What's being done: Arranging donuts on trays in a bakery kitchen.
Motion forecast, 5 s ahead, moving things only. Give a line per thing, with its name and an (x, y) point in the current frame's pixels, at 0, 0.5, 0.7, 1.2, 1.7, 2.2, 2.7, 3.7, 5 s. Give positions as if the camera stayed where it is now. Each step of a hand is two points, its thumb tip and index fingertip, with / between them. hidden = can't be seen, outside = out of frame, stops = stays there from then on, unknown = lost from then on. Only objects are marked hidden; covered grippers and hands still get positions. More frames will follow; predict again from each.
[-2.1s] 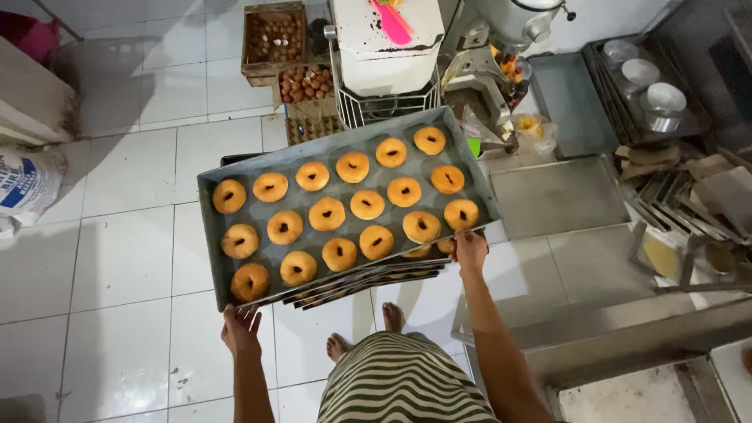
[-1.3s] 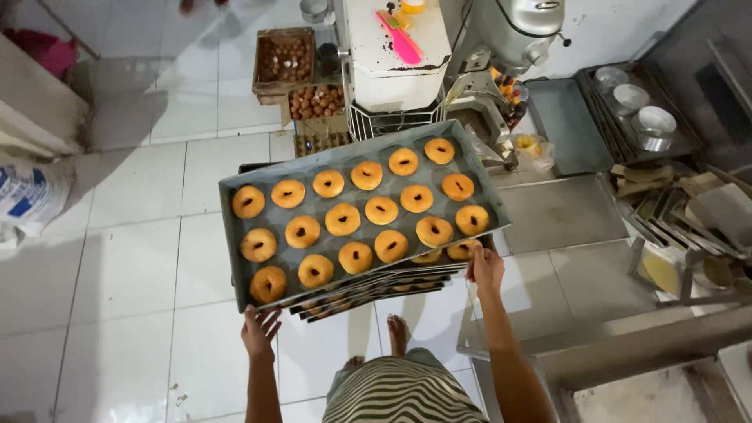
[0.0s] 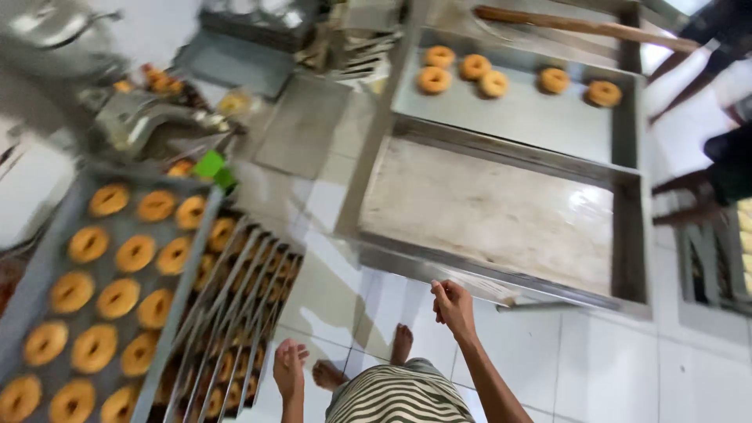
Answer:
fried donut: (493, 83) (493, 83) (493, 83) (493, 83) (493, 83) (493, 83) outside (552, 53) (508, 116)
left hand: (289, 342)/(290, 339) (338, 278)/(331, 270) (358, 257)/(346, 250) (356, 226)/(336, 209) (373, 221)/(364, 207) (363, 220)/(349, 202) (337, 245)/(320, 232) (450, 154)/(445, 132) (448, 164)/(448, 161)
right hand: (434, 282)/(432, 295) (507, 303)/(499, 314) (527, 301)/(518, 311) (443, 197)/(443, 195) (391, 256)/(392, 251) (483, 158)/(485, 159) (479, 119)/(485, 107) (508, 151)/(505, 149) (489, 173)/(486, 171)

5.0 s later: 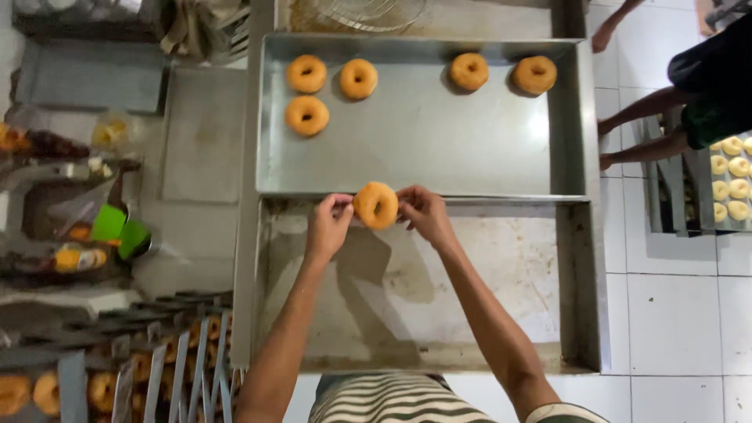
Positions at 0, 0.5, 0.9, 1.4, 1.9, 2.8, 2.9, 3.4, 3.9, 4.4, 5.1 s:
fried donut: (376, 206) (337, 285) (342, 291) (317, 327) (308, 344) (292, 342) stops
fried donut: (307, 116) (307, 116) (307, 116) (307, 116) (307, 116) (306, 115) (311, 126) (322, 154) (315, 154) (295, 257) (294, 288)
left hand: (350, 206)/(350, 200) (315, 289)/(314, 284) (339, 255)/(342, 243) (313, 295)/(315, 288) (324, 298)/(318, 297) (319, 139)/(310, 128) (324, 145)/(317, 137) (301, 156)/(293, 148) (302, 155)/(298, 151) (282, 257)/(281, 250) (292, 300)/(285, 282)
right hand: (401, 202)/(397, 198) (362, 273)/(362, 269) (366, 277)/(364, 271) (337, 311)/(337, 306) (341, 321)/(338, 312) (382, 277)/(379, 276) (380, 271)/(378, 269) (364, 158)/(360, 157) (350, 147)/(345, 143) (338, 239)/(334, 233) (338, 272)/(336, 258)

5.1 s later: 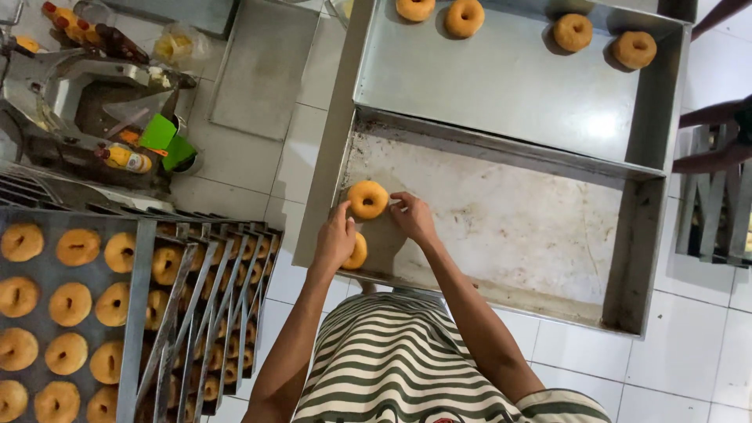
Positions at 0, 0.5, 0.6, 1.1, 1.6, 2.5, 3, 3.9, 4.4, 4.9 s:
fried donut: (367, 200) (362, 203) (363, 203) (384, 208) (398, 241) (407, 269) (399, 275) stops
fried donut: (572, 33) (572, 33) (572, 33) (572, 33) (572, 33) (572, 33) (572, 33) (572, 33) (578, 40) (538, 96)
left hand: (352, 219)/(347, 202) (353, 216)/(348, 198) (355, 214)/(349, 196) (363, 200)/(358, 181) (379, 222)/(378, 206) (387, 245)/(389, 246) (391, 238)/(390, 234) (427, 220)/(415, 223) (427, 216)/(421, 207) (483, 145)/(479, 139)
right hand: (394, 208)/(394, 196) (388, 207)/(389, 195) (393, 196)/(390, 184) (421, 190)/(416, 182) (424, 229)/(419, 223) (430, 264)/(427, 253) (434, 268)/(432, 257) (543, 124)/(544, 128) (545, 71)/(561, 55) (510, 132)/(517, 115)

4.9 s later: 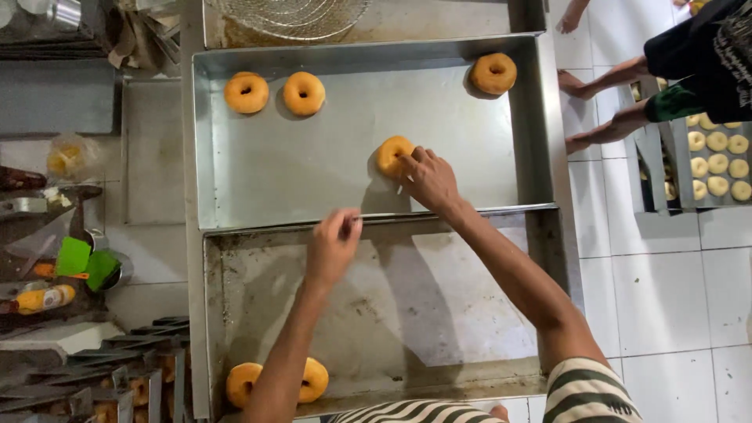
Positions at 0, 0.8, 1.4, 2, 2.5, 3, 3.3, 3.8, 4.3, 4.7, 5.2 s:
fried donut: (396, 156) (398, 166) (387, 178) (370, 321) (364, 351) (362, 385) (355, 408) stops
fried donut: (493, 74) (493, 74) (493, 74) (493, 74) (493, 74) (493, 74) (493, 74) (493, 74) (479, 104) (446, 169) (439, 168)
left hand: (359, 221)/(355, 213) (373, 160)/(371, 160) (362, 174)/(360, 171) (348, 303)/(347, 300) (348, 308)/(347, 299) (353, 334)/(353, 325) (354, 336)/(350, 326) (332, 338)/(327, 333) (340, 319)/(336, 315) (392, 239)/(389, 234) (405, 169)/(393, 158)
right hand: (401, 178)/(402, 159) (421, 152)/(417, 147) (416, 166)/(411, 162) (396, 305)/(394, 298) (387, 309)/(382, 301) (388, 337)/(383, 325) (394, 328)/(389, 317) (468, 164)/(468, 162) (469, 133)/(477, 102) (436, 200)/(440, 177) (453, 155)/(452, 147)

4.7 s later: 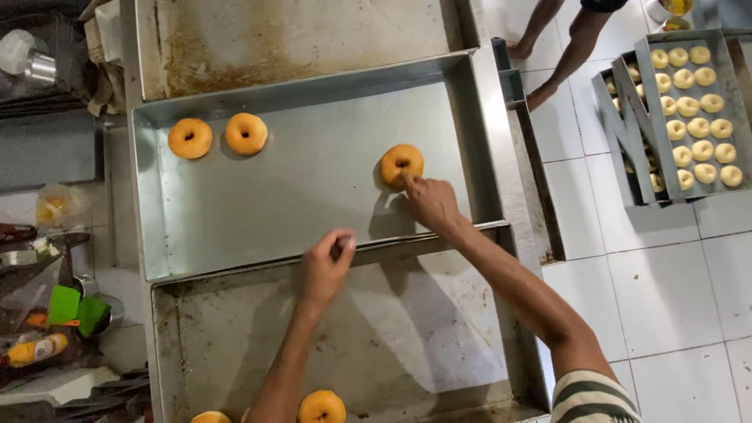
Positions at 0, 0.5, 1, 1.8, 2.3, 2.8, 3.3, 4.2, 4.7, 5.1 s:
fried donut: (402, 166) (398, 165) (401, 171) (408, 194) (403, 257) (392, 344) (389, 351) (391, 390) (390, 390) (396, 406)
left hand: (353, 240)/(351, 236) (374, 170)/(362, 160) (373, 176)/(373, 174) (380, 189)/(378, 186) (372, 234)/(372, 229) (369, 314)/(365, 306) (364, 311)/(368, 306) (324, 349)/(331, 346) (320, 355)/(328, 350) (297, 391)/(298, 376)
right hand: (405, 198)/(407, 175) (417, 150)/(417, 143) (422, 166)/(420, 161) (433, 184)/(424, 175) (430, 231)/(421, 221) (415, 316)/(411, 300) (406, 307)/(397, 290) (420, 342)/(411, 334) (428, 346)/(414, 339) (468, 360)/(456, 347)

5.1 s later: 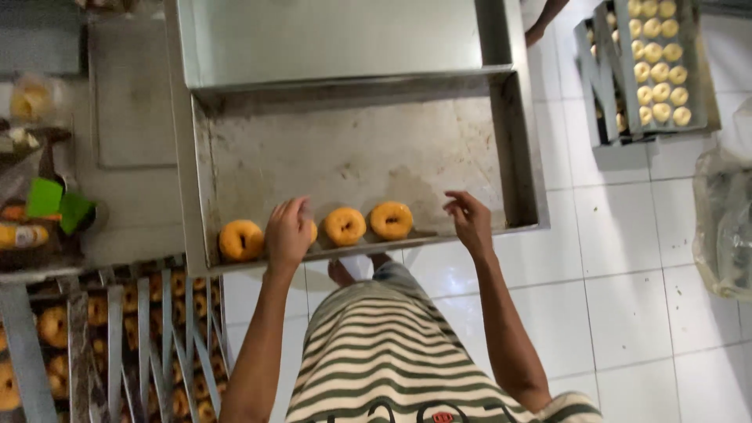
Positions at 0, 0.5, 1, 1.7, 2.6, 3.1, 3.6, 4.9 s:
left hand: (303, 212)/(305, 199) (258, 234)/(252, 218) (263, 228)/(251, 215) stops
right hand: (457, 206)/(447, 193) (510, 220)/(550, 209) (511, 219)/(551, 209) (509, 218)/(549, 208) stops

